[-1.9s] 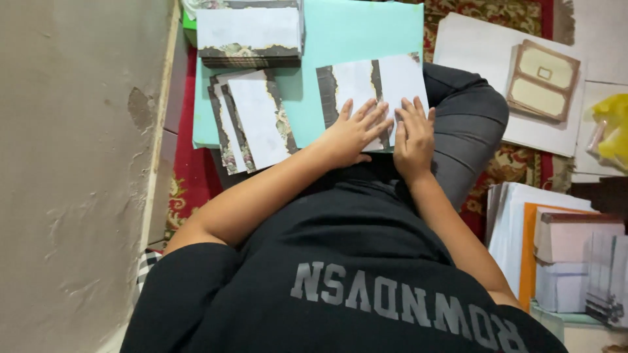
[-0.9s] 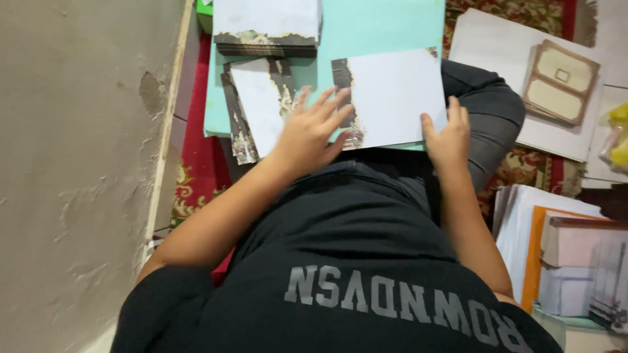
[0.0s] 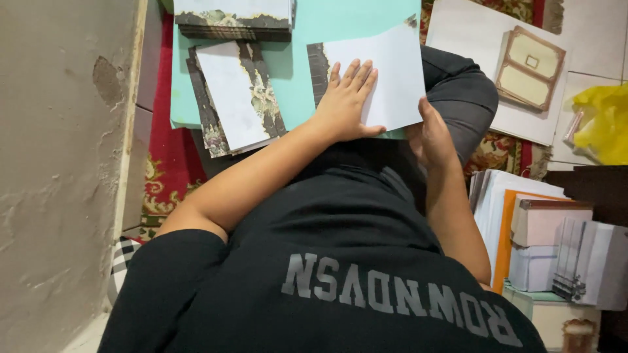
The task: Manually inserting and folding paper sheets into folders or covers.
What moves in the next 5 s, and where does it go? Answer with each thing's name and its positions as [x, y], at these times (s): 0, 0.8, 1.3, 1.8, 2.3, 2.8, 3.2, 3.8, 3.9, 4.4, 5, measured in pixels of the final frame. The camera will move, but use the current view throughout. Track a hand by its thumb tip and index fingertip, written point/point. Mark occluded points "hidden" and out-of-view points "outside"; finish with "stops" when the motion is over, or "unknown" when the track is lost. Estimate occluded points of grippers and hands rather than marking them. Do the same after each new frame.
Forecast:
white card with dark floral border: [373, 86] [348, 86] stops
left hand: [380, 129]/[372, 70] [354, 54]/[334, 24] [367, 76]/[372, 47] [368, 81]/[369, 50] [363, 77]/[364, 46] [363, 74]/[358, 41] stops
right hand: [426, 99]/[403, 92] [361, 132]/[365, 105] [358, 137]/[370, 101] [363, 130]/[374, 98] [376, 115]/[377, 83] [379, 101]/[381, 71] [372, 67]/[371, 34] [375, 74]/[374, 45] [374, 71]/[373, 39] [375, 77]/[374, 46] [373, 76]/[367, 43]

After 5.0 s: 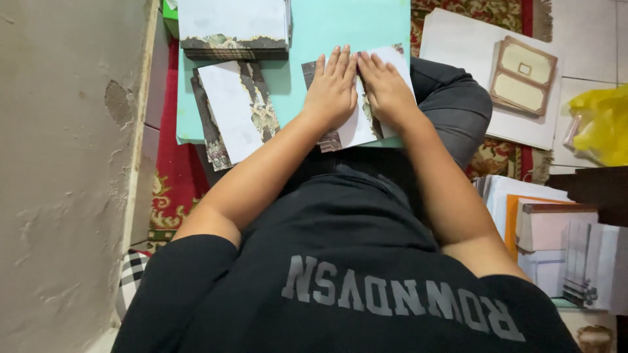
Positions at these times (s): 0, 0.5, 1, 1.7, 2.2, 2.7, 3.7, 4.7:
white card with dark floral border: [344, 102] [348, 103] [344, 104] [249, 113] [237, 113] stops
white card with dark floral border: [396, 63] [396, 63] [396, 63] [396, 63] [377, 91] [366, 93] [338, 102] [344, 100]
left hand: [354, 85]/[352, 54] [367, 87]/[363, 56] [345, 146]/[373, 120] [287, 158]/[283, 134] [377, 119]/[375, 84] [377, 133]/[367, 83] [360, 99]/[363, 73] [360, 95]/[356, 64]
right hand: [367, 88]/[359, 58] [388, 138]/[380, 103] [397, 107]/[400, 84] [404, 109]/[433, 87] [391, 106]/[418, 84] [435, 91]/[398, 90] [352, 148]/[358, 113] [370, 84]/[363, 53]

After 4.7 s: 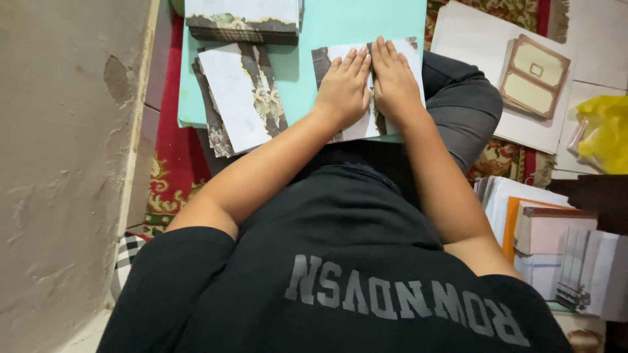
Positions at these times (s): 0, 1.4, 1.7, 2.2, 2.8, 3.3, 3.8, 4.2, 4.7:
white card with dark floral border: [351, 92] [344, 95] [346, 96] [345, 91] [292, 94] [239, 101] stops
white card with dark floral border: [410, 59] [410, 59] [410, 59] [410, 59] [410, 59] [410, 59] [379, 88] [370, 91] [358, 92]
left hand: [368, 88]/[366, 55] [367, 83]/[364, 45] [367, 78]/[367, 43] [370, 114]/[384, 87] [318, 139]/[337, 111] [331, 138]/[337, 100] [381, 121]/[374, 82] [381, 128]/[372, 80] [381, 129]/[372, 80]
right hand: [379, 77]/[374, 43] [377, 122]/[379, 93] [377, 100]/[376, 71] [380, 128]/[381, 100] [394, 110]/[400, 91] [399, 109]/[429, 83] [405, 105]/[424, 80] [428, 92]/[415, 85] [447, 96]/[393, 95]

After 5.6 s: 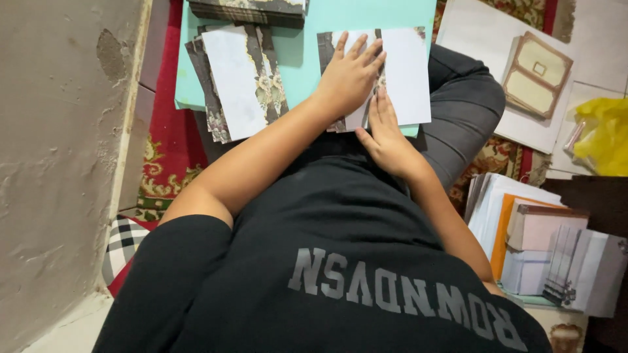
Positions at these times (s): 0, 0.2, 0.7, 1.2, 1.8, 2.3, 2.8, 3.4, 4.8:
left hand: [373, 75]/[382, 51] [372, 74]/[380, 50] [372, 67]/[373, 41] [369, 72]/[373, 44] [370, 68]/[372, 41] [368, 61]/[369, 31] [371, 67]/[375, 41] [371, 70]/[373, 44] [368, 72]/[369, 37]
right hand: [359, 130]/[373, 96] [363, 121]/[378, 89] [381, 117]/[380, 83] [386, 115]/[379, 83] [361, 120]/[382, 78] [340, 121]/[363, 79] [342, 123]/[356, 82] [368, 108]/[383, 73] [384, 75]/[382, 47]

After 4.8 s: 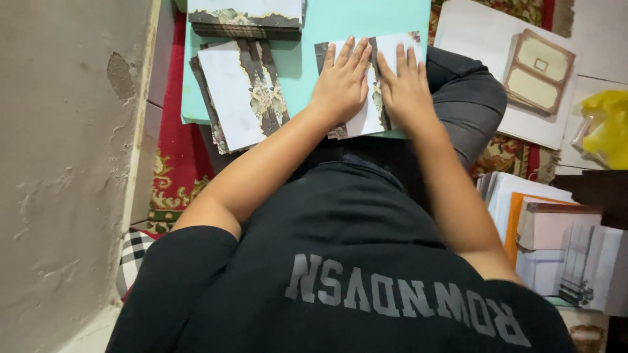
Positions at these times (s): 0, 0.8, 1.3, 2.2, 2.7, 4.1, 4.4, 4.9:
white card with dark floral border: [352, 87] [352, 89] [353, 91] [353, 95] [361, 93] [250, 96] stops
white card with dark floral border: [398, 45] [398, 45] [398, 45] [398, 45] [398, 45] [398, 45] [398, 45] [378, 86]
left hand: [367, 79]/[366, 46] [366, 79]/[364, 45] [366, 81]/[364, 47] [376, 139]/[390, 93] [373, 138]/[390, 119] [315, 154]/[323, 117] [386, 117]/[386, 80] [389, 127]/[383, 81]
right hand: [383, 82]/[380, 54] [389, 119]/[377, 85] [381, 91]/[373, 57] [390, 127]/[400, 91] [395, 120]/[404, 89] [392, 122]/[396, 100] [409, 109]/[438, 87] [422, 105]/[426, 83]

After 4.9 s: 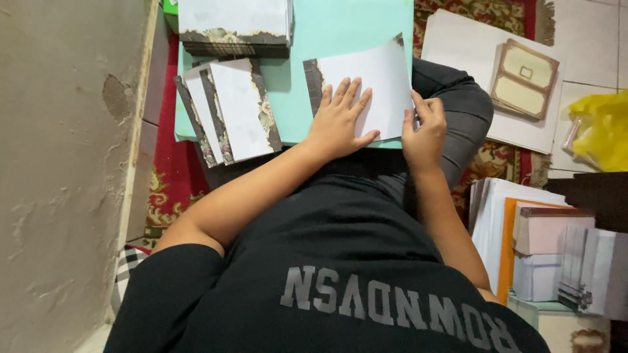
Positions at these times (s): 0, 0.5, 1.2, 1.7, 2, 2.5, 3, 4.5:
white card with dark floral border: [361, 96] [358, 97] [363, 97] [349, 98] [345, 97] [337, 99] [334, 103] [341, 106]
left hand: [377, 134]/[368, 90] [375, 140]/[366, 91] [373, 140]/[367, 92] [362, 106]/[354, 80] [349, 103]/[330, 64] [360, 87]/[360, 54] [356, 86]/[347, 55] [358, 92]/[352, 60]
right hand: [407, 112]/[410, 91] [392, 114]/[396, 95] [428, 114]/[383, 106] [360, 141]/[364, 111] [355, 150]/[358, 117] [365, 152]/[355, 117] [371, 132]/[364, 100] [367, 88]/[364, 55]

